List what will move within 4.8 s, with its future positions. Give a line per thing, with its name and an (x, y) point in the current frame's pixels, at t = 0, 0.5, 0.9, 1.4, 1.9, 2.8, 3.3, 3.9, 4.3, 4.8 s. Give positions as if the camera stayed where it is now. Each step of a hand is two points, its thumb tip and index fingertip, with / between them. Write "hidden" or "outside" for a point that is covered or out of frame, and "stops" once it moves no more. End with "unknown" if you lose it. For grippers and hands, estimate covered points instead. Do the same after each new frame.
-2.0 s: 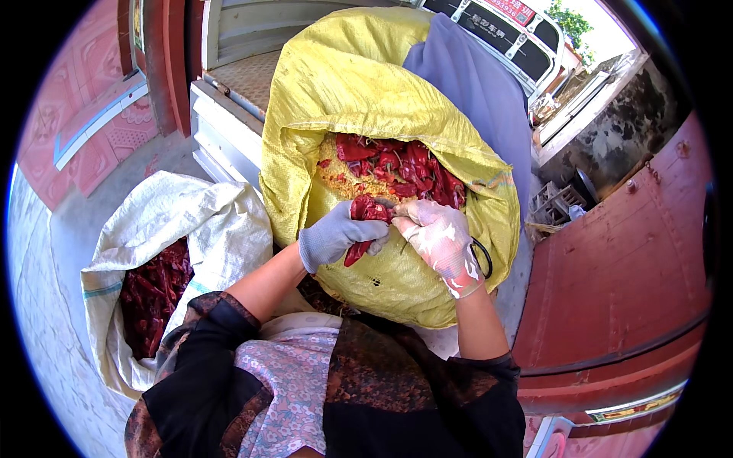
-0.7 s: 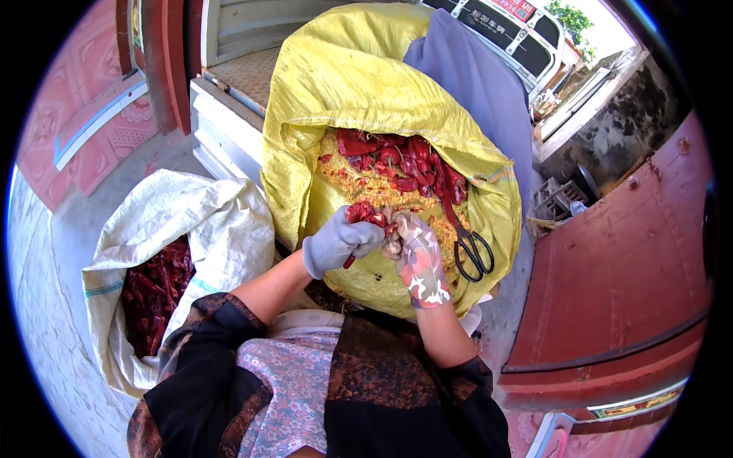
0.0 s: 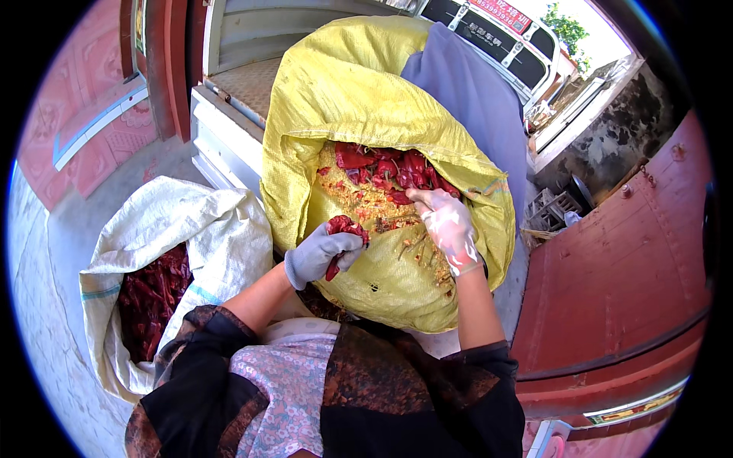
bunch of dried red chilies: (344, 235) (347, 236) (343, 229) (360, 230) (359, 225) (363, 230) (353, 236) (358, 242) (356, 242) (365, 247)
left hand: (359, 241)/(345, 257) (360, 240)/(360, 252) (358, 224)/(365, 235) (369, 223)/(383, 227) (380, 237)/(383, 225) (381, 251)/(386, 242) (370, 251)/(369, 254) (371, 250)/(375, 260) (377, 257)/(368, 262) (382, 256)/(377, 245)
right hand: (415, 206)/(414, 200) (412, 198)/(407, 191) (425, 196)/(418, 179) (380, 248)/(378, 228) (397, 231)/(405, 232) (404, 232)/(393, 240) (424, 224)/(416, 229) (383, 249)/(382, 236) (388, 237)/(383, 238) (388, 238)/(387, 246)

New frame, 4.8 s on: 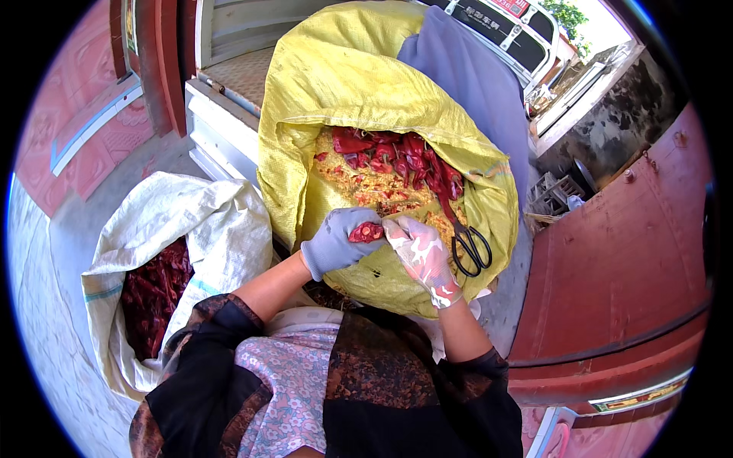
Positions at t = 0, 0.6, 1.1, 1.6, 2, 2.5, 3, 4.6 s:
bunch of dried red chilies: (365, 232) (363, 232) (336, 213) (340, 215) (354, 205) (359, 206) (356, 206) (181, 247)
dried red chili pepper: hidden hidden hidden (425, 167) (402, 199) (385, 204) (378, 205) hidden
left hand: (383, 241)/(377, 230) (379, 233)/(377, 223) (362, 219)/(352, 231) (361, 209)/(367, 218) (376, 203)/(384, 189) (378, 213)/(384, 198) (382, 216)/(380, 203) (190, 251)/(190, 246)
right hand: (388, 223)/(388, 231) (399, 213)/(391, 227) (408, 218)/(412, 224) (414, 174)/(425, 180) (395, 215)/(404, 224) (399, 207)/(398, 201) (388, 210)/(388, 195) (392, 176)/(385, 165)

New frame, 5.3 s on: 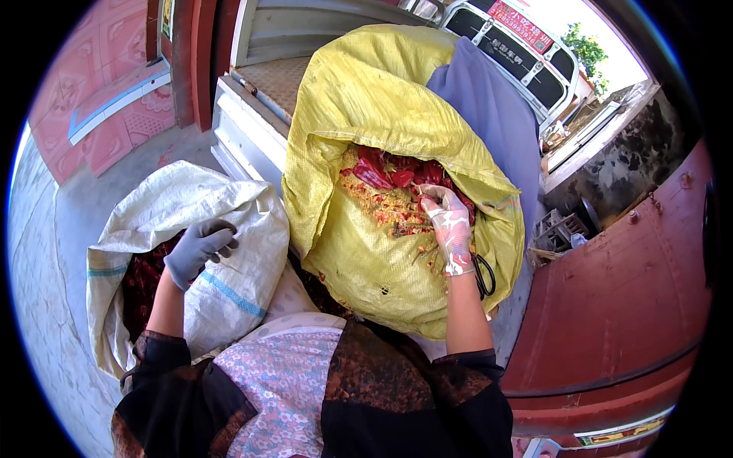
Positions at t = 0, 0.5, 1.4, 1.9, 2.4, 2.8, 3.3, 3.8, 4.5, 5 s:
black-handled scissors: (480, 270) (480, 270) (480, 270) (480, 270) (469, 267) (482, 279) (434, 264) (431, 263) (433, 279) (431, 273)
small red chili piece: (417, 190) (419, 218) (407, 231) (422, 239) (404, 229) (395, 227) (397, 238) (393, 245) stops
left hand: (227, 236)/(231, 231) (413, 218)/(409, 219) (405, 241)/(413, 224) (413, 245)/(407, 242) (404, 237)/(399, 250) (396, 232)/(397, 242) (392, 237)/(397, 254) (396, 248)/(379, 260) (397, 239)/(375, 262) (396, 247)/(376, 262)
right hand: (423, 198)/(425, 188) (426, 219)/(428, 209) (407, 236)/(418, 242) (435, 235)/(427, 244) (467, 267)/(476, 264) (474, 290)/(479, 280) (417, 298)/(444, 261) (414, 298)/(451, 269) (421, 297)/(425, 305) (411, 303)/(441, 279)

